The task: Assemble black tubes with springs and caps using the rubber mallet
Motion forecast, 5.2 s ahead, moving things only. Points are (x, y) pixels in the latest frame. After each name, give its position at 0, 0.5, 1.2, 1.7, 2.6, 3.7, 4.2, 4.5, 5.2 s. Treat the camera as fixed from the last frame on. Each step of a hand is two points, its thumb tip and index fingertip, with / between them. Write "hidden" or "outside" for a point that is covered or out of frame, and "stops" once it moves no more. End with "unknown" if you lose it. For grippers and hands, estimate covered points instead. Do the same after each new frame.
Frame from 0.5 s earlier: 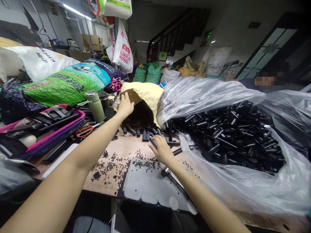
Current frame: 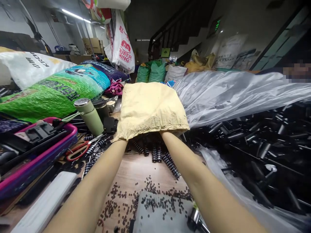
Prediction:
pale yellow woven sack: (153, 108) (152, 111) (150, 114) stops
bunch of black springs: hidden (150, 158) (176, 193) (180, 213) stops
black ribbed spring: hidden hidden hidden hidden (142, 182) outside outside outside outside

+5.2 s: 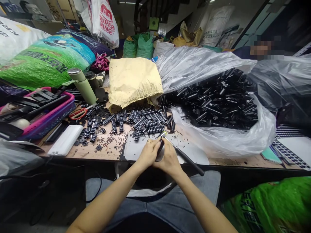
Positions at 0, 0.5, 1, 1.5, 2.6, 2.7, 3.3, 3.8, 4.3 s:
rubber mallet with black handle: (182, 154) (186, 150) (170, 160) (184, 154) hidden hidden (189, 165) stops
black plastic tube: (160, 148) (160, 147) (151, 149) (158, 159) hidden hidden hidden hidden hidden
black ribbed spring: (159, 150) (159, 147) (151, 149) (158, 159) hidden hidden hidden hidden hidden
black plastic tube: hidden hidden hidden hidden (154, 141) (157, 141) (154, 151) (155, 152) (159, 147)
black ribbed spring: hidden hidden hidden (142, 126) (148, 139) (146, 146) (151, 152) (151, 155) (158, 148)
left hand: (161, 145)/(163, 141) (155, 150)/(161, 145) (167, 161)/(164, 144) (150, 134)/(150, 127) (156, 140)/(153, 141) (153, 136)/(154, 137) (156, 135)/(158, 140) (157, 136)/(160, 144) (157, 150)/(160, 139)
right hand: (155, 159)/(161, 138) (187, 153)/(187, 157) (172, 163)/(171, 168) (183, 152)/(186, 157) (155, 150)/(154, 129) (155, 152)/(158, 127) (152, 163)/(155, 135) (152, 164)/(156, 138) (156, 155)/(161, 137)

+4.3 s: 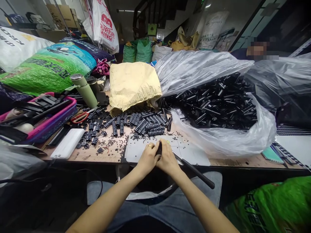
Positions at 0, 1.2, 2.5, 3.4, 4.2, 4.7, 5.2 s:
rubber mallet with black handle: (190, 167) (181, 149) (186, 161) stops
black plastic tube: (159, 149) (150, 149) (160, 152) hidden hidden hidden hidden
black ribbed spring: (158, 150) (150, 150) (160, 152) hidden hidden hidden hidden
black plastic tube: hidden hidden (169, 125) (156, 141) (150, 152) (143, 148) (141, 144)
black ribbed spring: hidden hidden (144, 136) (145, 148) (147, 155) (142, 150) (142, 145)
left hand: (157, 152)/(160, 141) (166, 160)/(163, 145) (147, 138)/(147, 135) (151, 136)/(153, 136) (152, 138)/(155, 139) (145, 139)/(148, 138) (141, 148)/(145, 141)
right hand: (157, 157)/(161, 139) (180, 153)/(180, 161) (173, 121)/(170, 122) (152, 152)/(155, 128) (147, 170)/(152, 136) (140, 161)/(144, 135) (158, 164)/(157, 157)

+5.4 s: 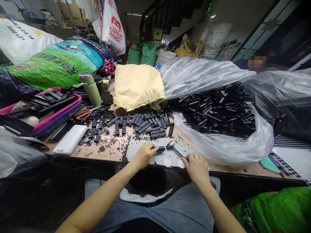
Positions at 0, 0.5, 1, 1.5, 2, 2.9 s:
rubber mallet with black handle: (187, 160) (181, 158) (179, 158) (178, 166) stops
black plastic tube: (158, 150) (160, 150) (165, 165) hidden hidden hidden
black ribbed spring: (157, 151) (159, 150) (166, 166) hidden hidden hidden
black plastic tube: hidden hidden (170, 129) (171, 130) (154, 143) (153, 154)
black ribbed spring: hidden hidden hidden (149, 132) (147, 143) (149, 156)
left hand: (153, 151)/(157, 147) (162, 158)/(162, 148) (162, 153)/(163, 152) (151, 133)/(151, 129) (159, 140)/(155, 143) (154, 137)/(157, 143)
right hand: (181, 158)/(184, 158) (178, 160)/(177, 168) (177, 159)/(178, 166) (170, 134)/(169, 134) (153, 157)/(156, 141) (146, 171)/(156, 139)

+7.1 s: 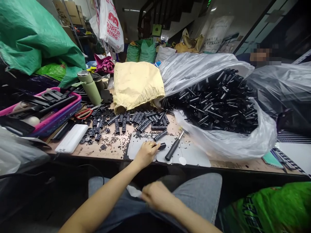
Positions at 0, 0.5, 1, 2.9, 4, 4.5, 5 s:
rubber mallet with black handle: (174, 146) (192, 150) (183, 155) (183, 144) stops
white collecting bag: (136, 192) (141, 189) (141, 189) (146, 187) (153, 191) (150, 194) (152, 186)
left hand: (157, 150)/(160, 144) (154, 151)/(161, 147) (169, 162)/(164, 145) (134, 191)/(134, 193) (147, 200)/(145, 196) (148, 205)/(140, 203) (142, 139)/(141, 140)
right hand: (144, 189)/(150, 190) (192, 157)/(193, 159) (182, 168)/(180, 172) (150, 188)/(151, 183) (161, 196)/(162, 194) (150, 185)/(152, 181) (160, 163)/(157, 161)

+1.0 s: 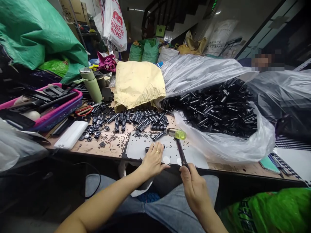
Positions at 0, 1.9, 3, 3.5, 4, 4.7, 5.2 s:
rubber mallet with black handle: (182, 157) (182, 146) stops
white collecting bag: (140, 188) (144, 186) (151, 190) (147, 194) (149, 186) stops
black plastic tube: hidden hidden hidden hidden hidden (165, 116) (156, 139)
left hand: (167, 163)/(163, 146) (132, 191)/(132, 193) (144, 200)/(142, 196) (144, 206)/(137, 203) (142, 139)/(141, 139) (152, 132)/(150, 128) unknown
right hand: (180, 169)/(178, 173) (148, 188)/(149, 184) (158, 197)/(159, 195) (148, 186)/(150, 182) (159, 163)/(156, 161) (164, 116)/(161, 115) (154, 149)/(158, 125)

